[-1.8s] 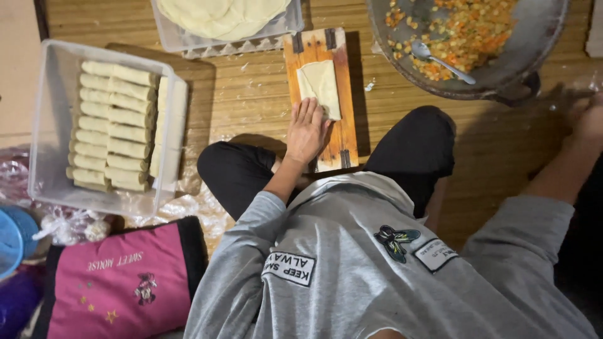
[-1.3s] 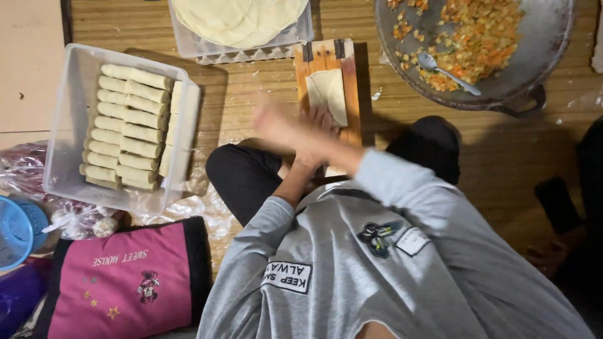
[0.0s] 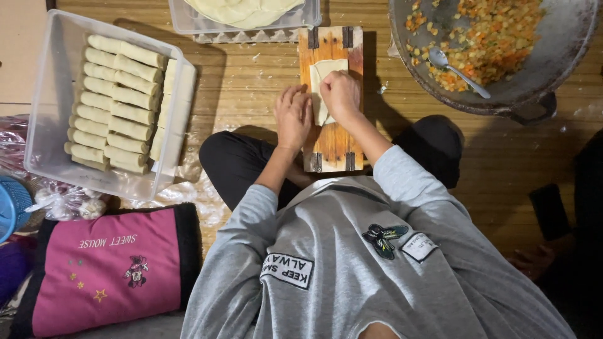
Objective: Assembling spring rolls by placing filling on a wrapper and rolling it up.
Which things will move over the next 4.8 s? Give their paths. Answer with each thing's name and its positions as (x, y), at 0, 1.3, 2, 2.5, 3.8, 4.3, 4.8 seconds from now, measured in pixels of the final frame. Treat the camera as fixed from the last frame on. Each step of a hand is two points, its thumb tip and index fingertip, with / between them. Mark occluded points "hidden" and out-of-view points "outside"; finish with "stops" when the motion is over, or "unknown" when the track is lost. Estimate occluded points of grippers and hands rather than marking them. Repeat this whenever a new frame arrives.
folded wrapper / spring roll: (328, 90) (330, 88) (328, 86) (329, 85) (333, 79) (333, 74) (333, 68)
left hand: (310, 101)/(310, 97) (311, 116)/(313, 110) (313, 87)/(314, 69) (328, 127)/(319, 114) (318, 95)/(331, 83) (321, 85)/(322, 76) (325, 86)/(329, 66)
right hand: (325, 85)/(328, 90) (328, 90)/(327, 91) (329, 88)/(330, 88) (342, 116)/(344, 105) (346, 91)/(341, 89) (346, 87)/(342, 81) (337, 88)/(336, 66)

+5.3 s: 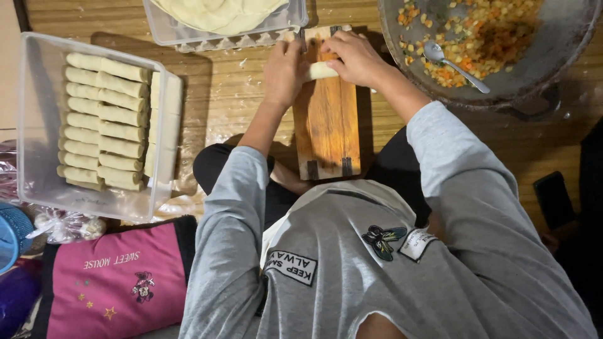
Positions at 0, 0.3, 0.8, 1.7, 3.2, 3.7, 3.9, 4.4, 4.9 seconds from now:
folded wrapper / spring roll: (321, 70) (324, 69) (320, 108) (309, 145) (250, 171) (108, 198) (110, 196) (128, 195) (123, 188)
left hand: (304, 64)/(302, 48) (313, 91)/(311, 58) (307, 103)/(309, 103) (291, 121)/(294, 127) (247, 169)/(250, 167) (98, 192)/(106, 192) (90, 200)/(85, 192) (112, 201)/(115, 202) (90, 182)/(90, 180)
right hand: (332, 62)/(326, 53) (331, 86)/(326, 61) (329, 100)/(329, 94) (319, 149)/(312, 136) (254, 187)/(241, 167) (253, 174)/(242, 160) (258, 166)/(249, 150) (263, 169)/(253, 153) (267, 169)/(258, 155)

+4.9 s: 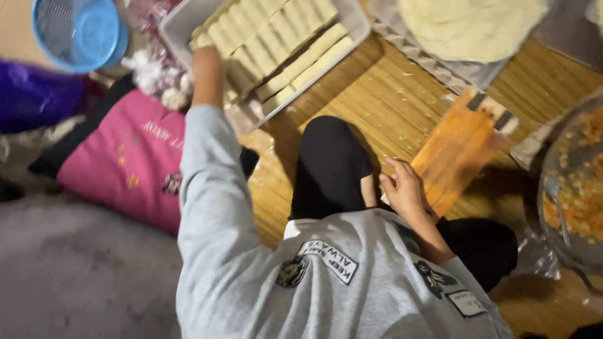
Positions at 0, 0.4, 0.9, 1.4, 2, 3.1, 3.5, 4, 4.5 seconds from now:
folded wrapper / spring roll: (232, 85) (222, 96) stops
round pale wrapper sheet: hidden hidden hidden hidden outside outside (455, 198) (448, 218) (430, 207)
left hand: (214, 58)/(213, 56) (362, 103)/(362, 98) (391, 126)/(395, 120) (394, 124)/(397, 119) (394, 123)/(397, 118) (406, 126)/(406, 122) (463, 149)/(466, 173) (456, 210)/(466, 208) (421, 197)/(418, 200)
right hand: (384, 178)/(387, 161) (437, 103)/(439, 98) (460, 10)/(455, 15) (448, 14)/(448, 19) outside (602, 30)/outside (474, 179)/(477, 181) (504, 220)/(515, 207) (479, 211)/(473, 208)

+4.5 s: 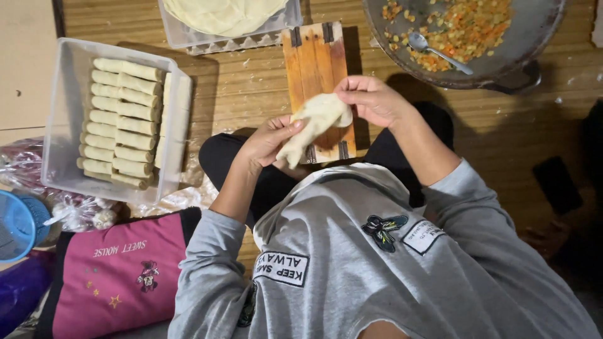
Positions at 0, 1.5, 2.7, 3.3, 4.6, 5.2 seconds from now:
round pale wrapper sheet: (315, 122) (325, 65) (318, 103) (319, 95) stops
metal spoon: (439, 53) (439, 53) (439, 53) (425, 51) (415, 4) (418, 20)
left hand: (297, 122)/(302, 125) (292, 61)/(297, 51) (312, 152)/(304, 122) (322, 154)/(318, 132) stops
right hand: (342, 93)/(339, 95) (351, 56)/(344, 55) (356, 126)/(350, 112) (437, 59)/(437, 56) (419, 8)/(414, 5) (422, 28)/(421, 26)

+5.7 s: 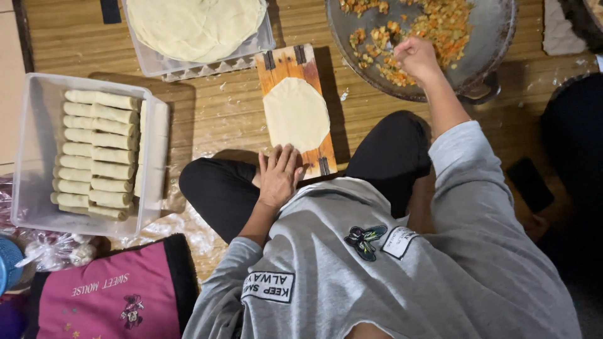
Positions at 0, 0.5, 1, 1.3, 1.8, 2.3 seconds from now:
metal spoon: (397, 51) (328, 127) (339, 130) (419, 71) (406, 76) (406, 76)
spoonful of diced vegetable filling: (381, 40) (307, 128) (302, 134) stops
left hand: (301, 169)/(294, 150) (303, 160)/(292, 147) (316, 137)/(309, 134) (305, 154)/(298, 126) (295, 151)/(297, 131) (296, 149)/(295, 133)
right hand: (399, 57)/(396, 55) (330, 128)/(330, 125) (350, 129)/(350, 130) (433, 70)/(425, 79) (305, 148)/(302, 129) (303, 146)/(298, 134)

